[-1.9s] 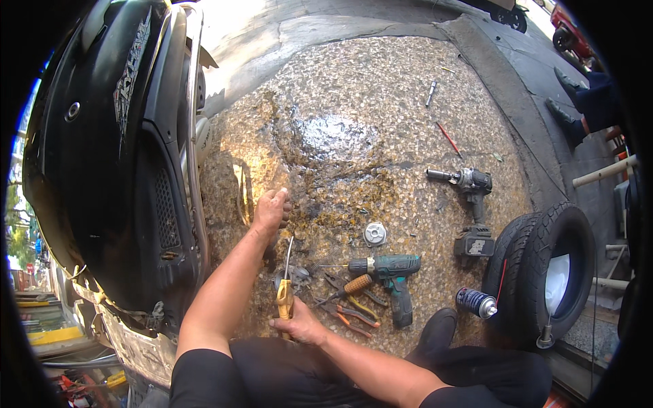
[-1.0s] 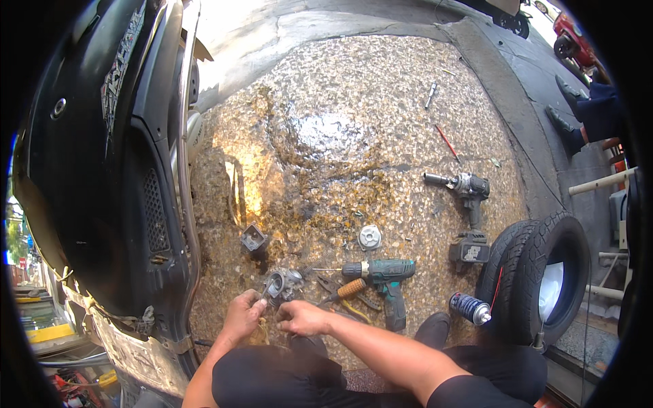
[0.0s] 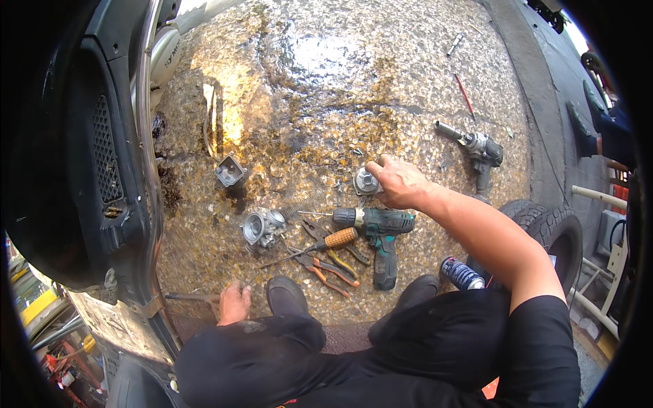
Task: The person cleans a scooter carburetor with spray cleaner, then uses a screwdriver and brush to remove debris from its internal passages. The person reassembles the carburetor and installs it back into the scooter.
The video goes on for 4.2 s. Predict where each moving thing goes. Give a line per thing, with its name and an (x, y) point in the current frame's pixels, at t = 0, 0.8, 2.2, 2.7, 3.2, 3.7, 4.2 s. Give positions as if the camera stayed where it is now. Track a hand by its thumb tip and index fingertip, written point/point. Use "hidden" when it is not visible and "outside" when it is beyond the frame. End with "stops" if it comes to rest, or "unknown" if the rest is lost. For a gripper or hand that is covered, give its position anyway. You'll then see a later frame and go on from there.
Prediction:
round metal carburetor cap: (367, 181) (368, 208) (390, 211) (429, 186) (440, 180) stops
long coil spring: hidden hidden (371, 196) (333, 185) hidden hidden hidden
left hand: (248, 288)/(241, 291) (313, 232)/(303, 199) (361, 215)/(354, 208) (336, 205)/(329, 201) (392, 179)/(396, 165) (430, 212)/(424, 193) outside
right hand: (384, 191)/(373, 172) (372, 214)/(373, 201) (401, 208)/(398, 208) (439, 185)/(440, 180) (351, 176)/(352, 143) (438, 177)/(432, 153) (543, 401)/(529, 377)

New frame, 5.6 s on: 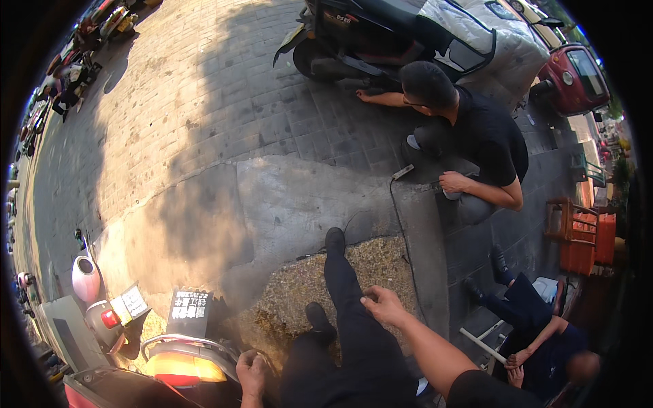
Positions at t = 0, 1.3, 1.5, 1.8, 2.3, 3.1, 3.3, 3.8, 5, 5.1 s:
left hand: (257, 357)/(256, 353) (265, 304)/(264, 301) (266, 302)/(265, 299) (269, 295)/(268, 291) (334, 267)/(334, 264) (393, 366)/(387, 369) (405, 378)/(400, 381) outside outside outside
right hand: (361, 299)/(365, 294) (388, 183)/(387, 186) (403, 163)/(407, 166) (409, 161)/(412, 166) (350, 260)/(346, 264) (395, 368)/(390, 366) (408, 385)/(402, 384) outside outside outside

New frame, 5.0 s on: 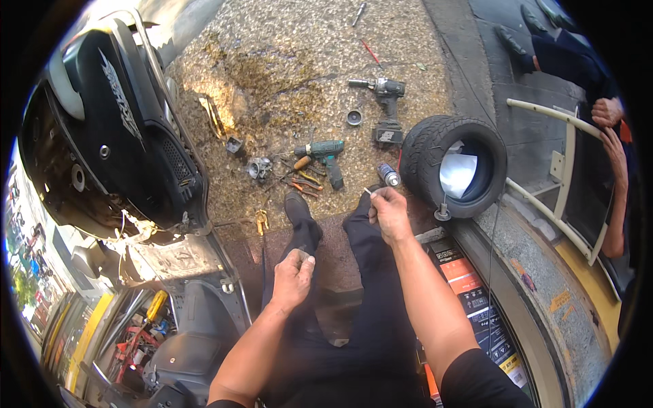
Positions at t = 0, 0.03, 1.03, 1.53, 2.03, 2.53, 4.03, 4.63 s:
metal carburetor body: (259, 168) (259, 168) (259, 168) (259, 168) (259, 168) (259, 168) (249, 172) (228, 187)
left hand: (311, 259)/(307, 266) (308, 259)/(306, 265) (285, 221)/(284, 221) (268, 213)/(263, 208) (269, 214)/(267, 207) (274, 220)/(269, 214) (249, 180)/(239, 167) (229, 194)/(215, 186)
right hand: (371, 197)/(371, 202) (370, 186)/(369, 191) (344, 147)/(344, 150) (286, 196)/(289, 198) (279, 193)/(283, 189) (280, 198)/(283, 192) (259, 223)/(257, 216) (260, 232)/(262, 232)

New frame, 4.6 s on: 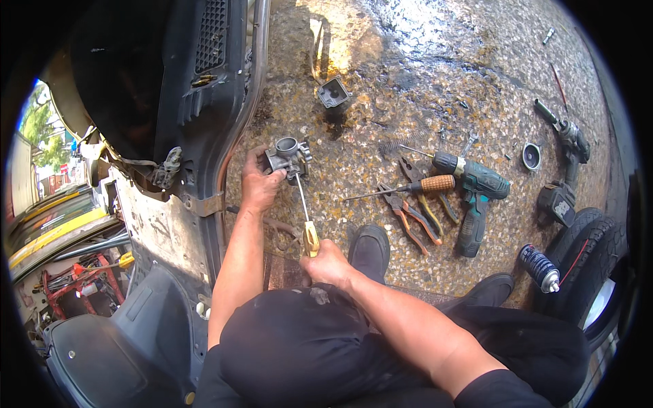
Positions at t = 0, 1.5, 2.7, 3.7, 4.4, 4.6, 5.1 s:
yellow air blow gun: (311, 238) (317, 238) (316, 247) (342, 220) stops
metal carburetor body: (288, 160) (302, 155) (299, 159) (342, 158) (348, 153) stops
left hand: (283, 172)/(268, 147) (292, 168)/(280, 143) (283, 163)/(288, 141) (328, 154)/(318, 142) (337, 151)/(321, 137) (340, 154)/(323, 138) (343, 153)/(326, 137)
right hand: (301, 261)/(305, 261) (306, 262)/(309, 263) (303, 269)/(309, 260) (362, 185)/(373, 184) (368, 186)/(375, 182) stops

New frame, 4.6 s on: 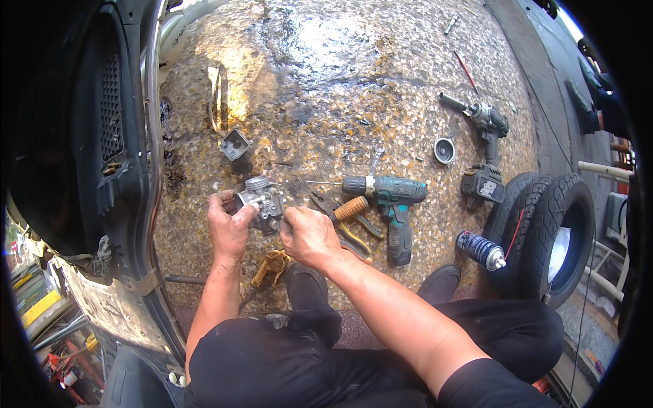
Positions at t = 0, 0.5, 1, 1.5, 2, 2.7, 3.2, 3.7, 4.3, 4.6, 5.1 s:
yellow air blow gun: (270, 266) (270, 266) (270, 266) (270, 266) (270, 266) (271, 264) (271, 270) (241, 280) (246, 279) (254, 279) (256, 279)
metal carburetor body: (261, 202) (262, 201) (262, 196) (260, 194) (251, 199) (230, 210) (222, 218) (201, 202) (200, 204) (212, 204) (210, 204)
left hand: (251, 206)/(234, 192) (254, 204)/(235, 191) (257, 201)/(235, 187) (253, 198)/(232, 185) (233, 201)/(225, 190) (212, 218)/(206, 209) (207, 230)/(202, 217) (189, 214)/(185, 200) (190, 217)/(182, 196) (201, 217)/(190, 198) (199, 218)/(189, 196)
right hand: (286, 228)/(291, 223) (287, 226)/(294, 220) (291, 225)/(297, 214) (291, 223)/(296, 214) (301, 228)/(306, 227) (253, 286)/(257, 295) (253, 276)/(256, 283) (228, 307)/(239, 314) (232, 297)/(244, 309) (240, 292)/(250, 297) (244, 294)/(253, 302)

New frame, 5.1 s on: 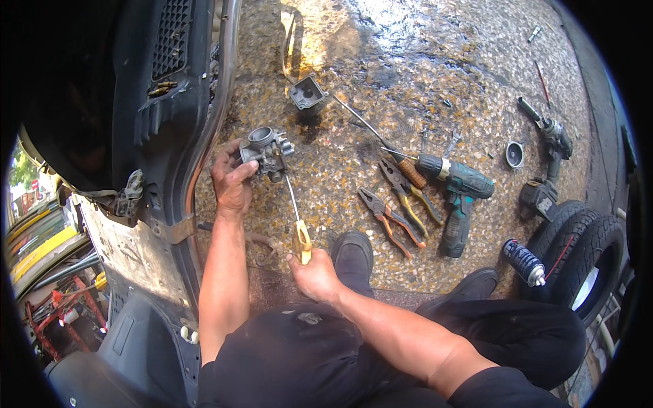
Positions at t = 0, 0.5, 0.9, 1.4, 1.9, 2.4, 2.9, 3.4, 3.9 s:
yellow air blow gun: (302, 241) (301, 240) (303, 239) (300, 245) (316, 242) (328, 224) stops
metal carburetor body: (266, 152) (270, 150) (271, 152) (276, 152) (272, 156) (283, 166) (310, 171) (319, 179) (326, 183)
left hand: (252, 164)/(242, 140) (254, 162)/(244, 138) (256, 163)/(245, 138) (263, 160)/(252, 135) (255, 157)/(253, 144) (264, 168)/(266, 156) (292, 169)/(286, 155) (304, 176)/(295, 159) (314, 180)/(301, 164)
right hand: (285, 255)/(292, 265) (282, 260)/(285, 263) (283, 257)/(284, 262) (278, 269)/(282, 276) (291, 265)/(302, 257) (331, 256)/(339, 252) (451, 219)/(453, 220) (428, 223)/(430, 215) (410, 222)/(411, 217)

